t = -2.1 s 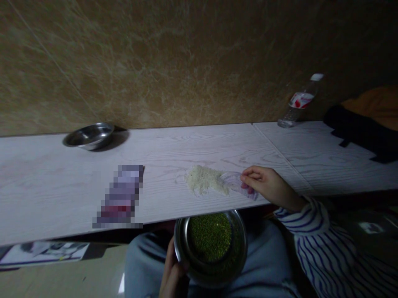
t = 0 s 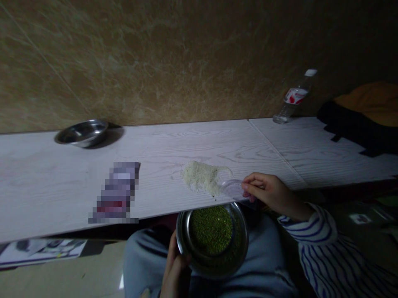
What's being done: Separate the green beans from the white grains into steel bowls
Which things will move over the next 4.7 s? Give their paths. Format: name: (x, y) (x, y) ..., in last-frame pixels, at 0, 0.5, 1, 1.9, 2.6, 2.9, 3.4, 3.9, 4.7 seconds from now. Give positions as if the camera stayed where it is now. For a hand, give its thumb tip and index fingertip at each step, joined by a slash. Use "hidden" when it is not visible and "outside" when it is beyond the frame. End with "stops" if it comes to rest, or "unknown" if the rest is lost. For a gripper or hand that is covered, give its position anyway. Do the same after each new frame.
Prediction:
clear plastic protractor: (236, 190) (237, 187) (237, 180) (234, 178) (234, 189) (234, 187) (228, 190) (224, 195) (224, 194)
right hand: (240, 186)/(243, 188) (239, 183)/(241, 185) (237, 173)/(240, 175) (233, 172)/(237, 172) (235, 184)/(238, 185) (235, 181)/(238, 182) (231, 186)/(232, 187) (230, 190)/(231, 192) (228, 191)/(230, 193)

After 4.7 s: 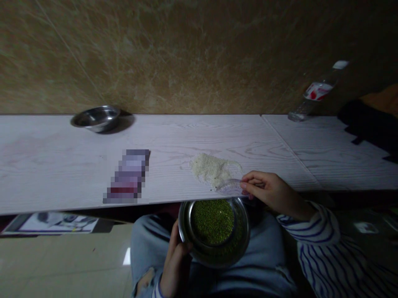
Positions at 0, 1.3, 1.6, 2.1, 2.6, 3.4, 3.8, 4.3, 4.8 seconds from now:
clear plastic protractor: (234, 188) (236, 182) (233, 179) (230, 184) (229, 191) (229, 187) (225, 187) (226, 185) (228, 182)
right hand: (239, 185)/(240, 187) (239, 178)/(241, 179) (235, 175)/(238, 176) (233, 180)/(235, 180) (236, 187)/(237, 189) (233, 183)/(234, 184) (228, 183)/(230, 184) (229, 180)/(231, 181) (228, 176)/(229, 177)

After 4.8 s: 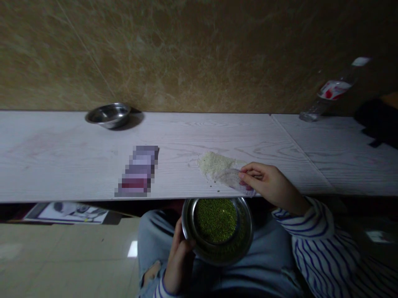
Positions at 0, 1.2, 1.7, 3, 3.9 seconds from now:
clear plastic protractor: (236, 181) (239, 183) (226, 158) (210, 161) (215, 162)
steel bowl of green beans: (218, 228) (213, 230) (206, 228) (201, 223) (203, 223)
left hand: (192, 236)/(188, 211) (188, 240)/(184, 213) (181, 237)/(178, 214) (177, 231)/(174, 208) (179, 231)/(176, 207)
right hand: (237, 175)/(237, 176) (238, 179)/(238, 180) (227, 150)/(226, 154) (210, 153)/(210, 158) (215, 154)/(215, 158)

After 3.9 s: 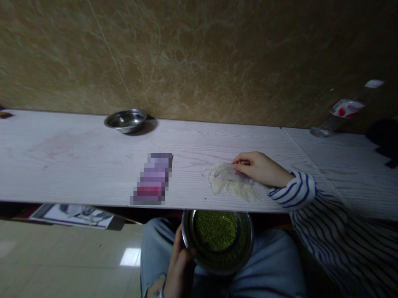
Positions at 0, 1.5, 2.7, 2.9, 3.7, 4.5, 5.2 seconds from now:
clear plastic protractor: (231, 174) (219, 198) (224, 191) (222, 190) (222, 189) (208, 202) (243, 200)
steel bowl of green beans: (218, 238) (214, 240) (215, 240) (212, 238) (210, 239) (198, 239) (207, 241)
pile of white grains: (231, 183) (223, 177) (224, 175) (228, 177) stops
left hand: (194, 245)/(189, 218) (189, 249)/(186, 220) (190, 249)/(186, 221) (187, 248)/(185, 219) (185, 249)/(181, 220) (173, 252)/(171, 222) (183, 252)/(175, 227)
right hand: (232, 166)/(232, 170) (226, 194)/(224, 195) (229, 185)/(229, 187) (226, 184)/(226, 186) (227, 183)/(226, 186) (215, 193)/(212, 196) (244, 192)/(241, 194)

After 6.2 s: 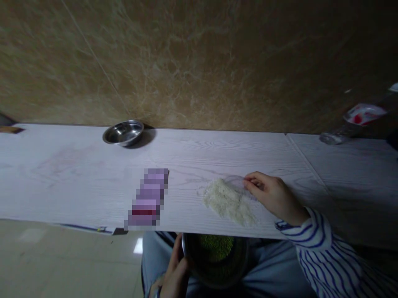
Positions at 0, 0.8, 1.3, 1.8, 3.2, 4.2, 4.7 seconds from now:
clear plastic protractor: (240, 185) (241, 185) (227, 190) (212, 195) (234, 215) (234, 218) (227, 221)
steel bowl of green beans: (216, 257) (216, 249) (217, 249) (214, 248) hidden (216, 254) (217, 254)
pile of white grains: (226, 200) (226, 200) (224, 202) (215, 202) (220, 197) stops
right hand: (243, 182)/(241, 184) (247, 180)/(247, 183) (231, 185)/(231, 189) (215, 190)/(214, 193) (241, 215)/(242, 216) (237, 215)/(238, 217) (235, 221)/(235, 223)

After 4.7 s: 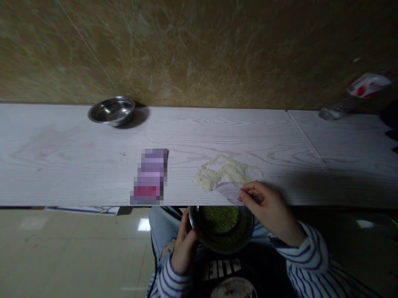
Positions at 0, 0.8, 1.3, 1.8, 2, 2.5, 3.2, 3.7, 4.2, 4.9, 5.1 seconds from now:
clear plastic protractor: (232, 193) (224, 200) (234, 190) (230, 189) (227, 192) (226, 196) (234, 195) (224, 198) (231, 196) (249, 158) (249, 164)
right hand: (240, 193)/(240, 194) (233, 200)/(232, 202) (241, 188)/(241, 189) (237, 188)/(237, 189) (234, 190)/(233, 192) (235, 196)/(235, 198) (241, 196)/(241, 197) (233, 199)/(232, 200) (237, 196)/(237, 197) (255, 156)/(255, 156) (254, 164)/(255, 165)

